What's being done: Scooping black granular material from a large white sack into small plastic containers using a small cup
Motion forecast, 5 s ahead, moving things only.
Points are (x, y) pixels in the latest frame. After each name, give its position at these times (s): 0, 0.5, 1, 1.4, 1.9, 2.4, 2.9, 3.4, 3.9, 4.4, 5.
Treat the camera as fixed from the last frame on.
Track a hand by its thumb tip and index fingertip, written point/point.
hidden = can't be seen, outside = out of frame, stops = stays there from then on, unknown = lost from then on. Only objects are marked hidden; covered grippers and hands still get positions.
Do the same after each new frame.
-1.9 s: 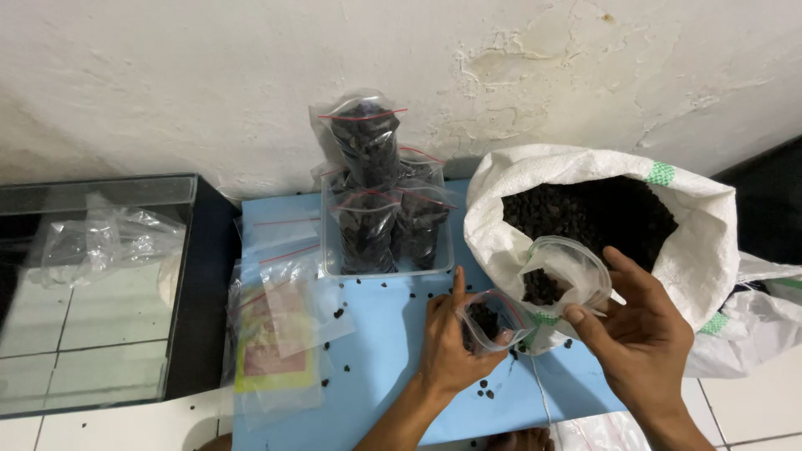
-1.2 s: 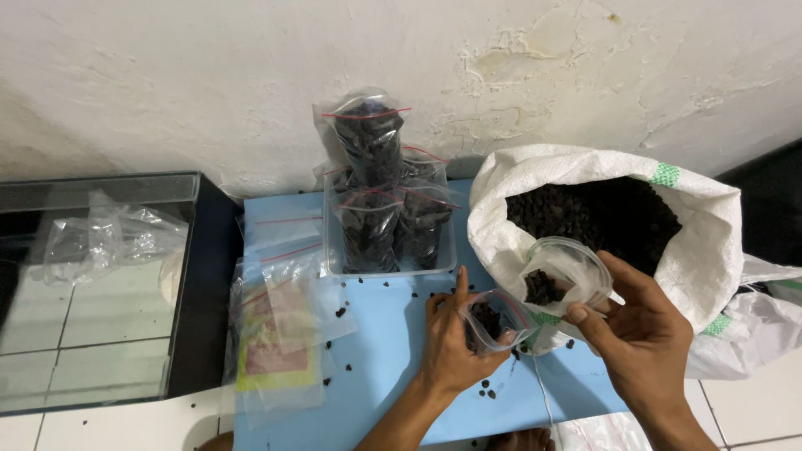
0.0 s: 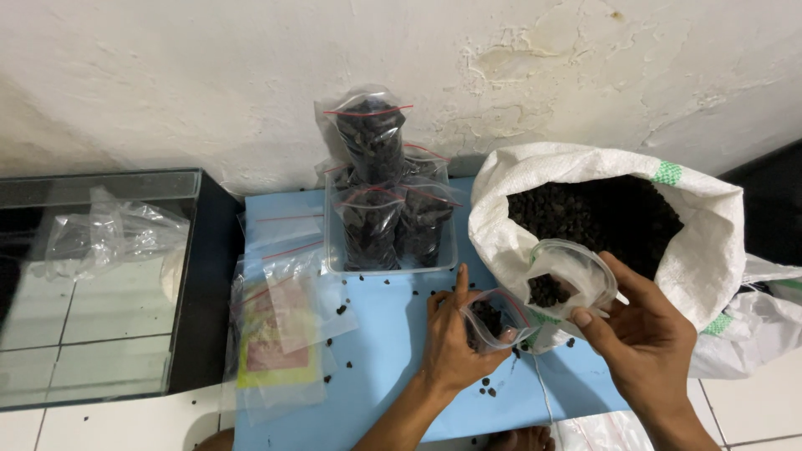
left hand: (515, 331)/(464, 267) (516, 332)/(463, 269) (515, 330)/(482, 276) (517, 331)/(479, 273) stops

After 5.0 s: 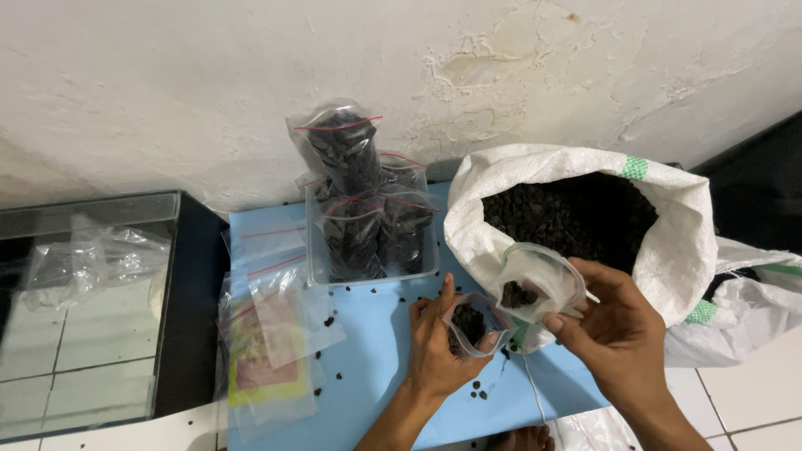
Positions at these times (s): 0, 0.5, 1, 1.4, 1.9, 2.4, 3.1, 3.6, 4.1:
right hand: (548, 327)/(569, 265) (551, 331)/(572, 266) (552, 331)/(573, 269) (552, 329)/(572, 266) (552, 327)/(576, 266) (553, 332)/(576, 271) (552, 332)/(576, 271) (552, 340)/(574, 280) (555, 336)/(584, 280)

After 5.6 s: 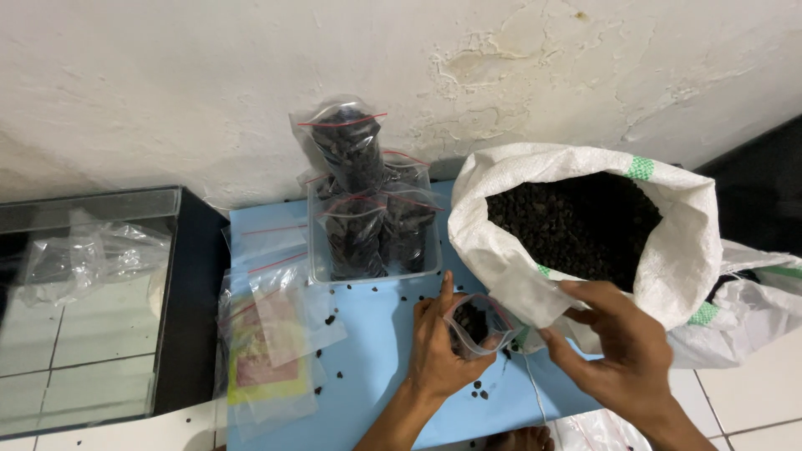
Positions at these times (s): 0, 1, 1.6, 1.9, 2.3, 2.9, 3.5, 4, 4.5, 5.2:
small clear plastic cup: (534, 296) (582, 192) (560, 194) (580, 196) (561, 192) (562, 216) (586, 198) (569, 228) (569, 210) (595, 216)
right hand: (547, 341)/(564, 285) (576, 222)/(603, 174) (500, 221)/(567, 173) (574, 210)/(585, 193) (559, 206)/(576, 176) (545, 267)/(550, 203) (569, 202)/(583, 192) (572, 262)/(547, 212) (573, 236)/(552, 200) (594, 215)/(594, 188)

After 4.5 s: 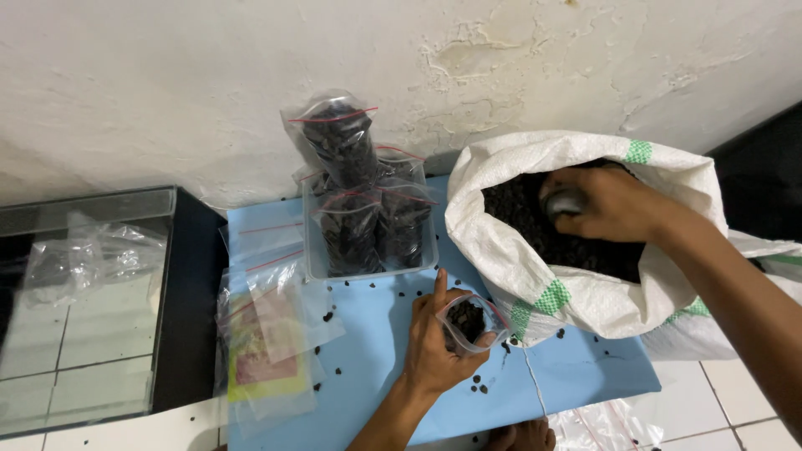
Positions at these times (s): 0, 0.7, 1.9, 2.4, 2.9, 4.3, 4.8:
small clear plastic cup: (565, 203) (590, 208) (571, 195) (571, 197) (580, 207) (550, 251) (548, 258)
right hand: (569, 228)/(547, 193) (589, 207)/(590, 180) (578, 221)/(569, 186) (569, 217)/(570, 180) (608, 185)/(583, 173) (558, 280)/(589, 209) (552, 296)/(571, 227)

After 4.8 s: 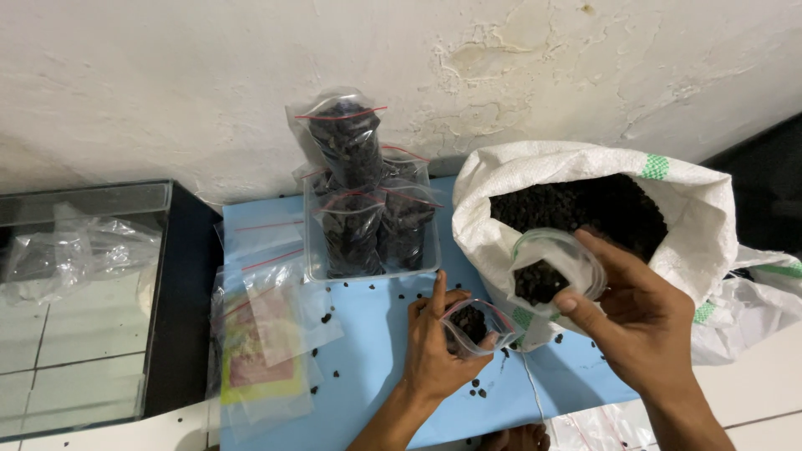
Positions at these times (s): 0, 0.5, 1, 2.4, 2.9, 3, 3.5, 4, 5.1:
small clear plastic cup: (556, 267) (552, 275) (554, 272) (536, 287) (540, 283) (535, 287) stops
right hand: (560, 306)/(581, 236) (555, 312)/(581, 236) (558, 310)/(595, 227) (541, 328)/(555, 257) (545, 322)/(587, 234) (537, 329)/(553, 258) (540, 328)/(579, 236) (534, 337)/(556, 263) (536, 328)/(550, 260)

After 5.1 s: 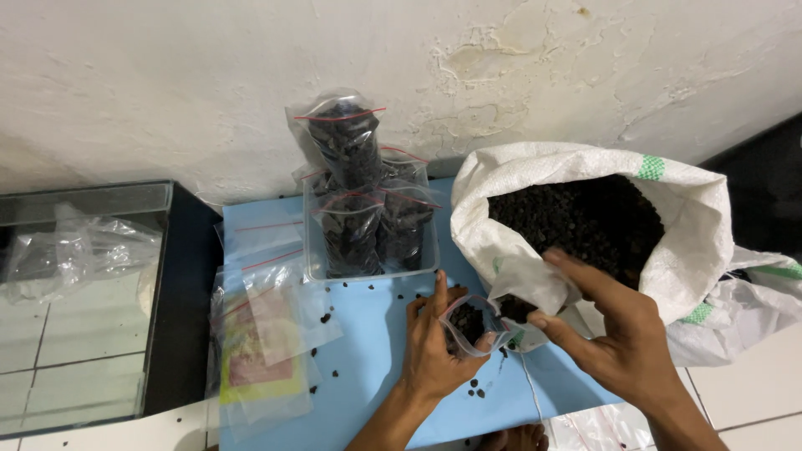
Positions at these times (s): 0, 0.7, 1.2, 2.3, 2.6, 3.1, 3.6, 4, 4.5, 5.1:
small clear plastic cup: (533, 288) (536, 279) (539, 275) (541, 272) (539, 276) (543, 270) (540, 278) (540, 274) stops
right hand: (537, 328)/(551, 261) (537, 322)/(564, 237) (540, 312)/(557, 245) (542, 310)/(558, 243) (544, 311)/(559, 244) (544, 310)/(561, 244) (544, 317)/(557, 250) stops

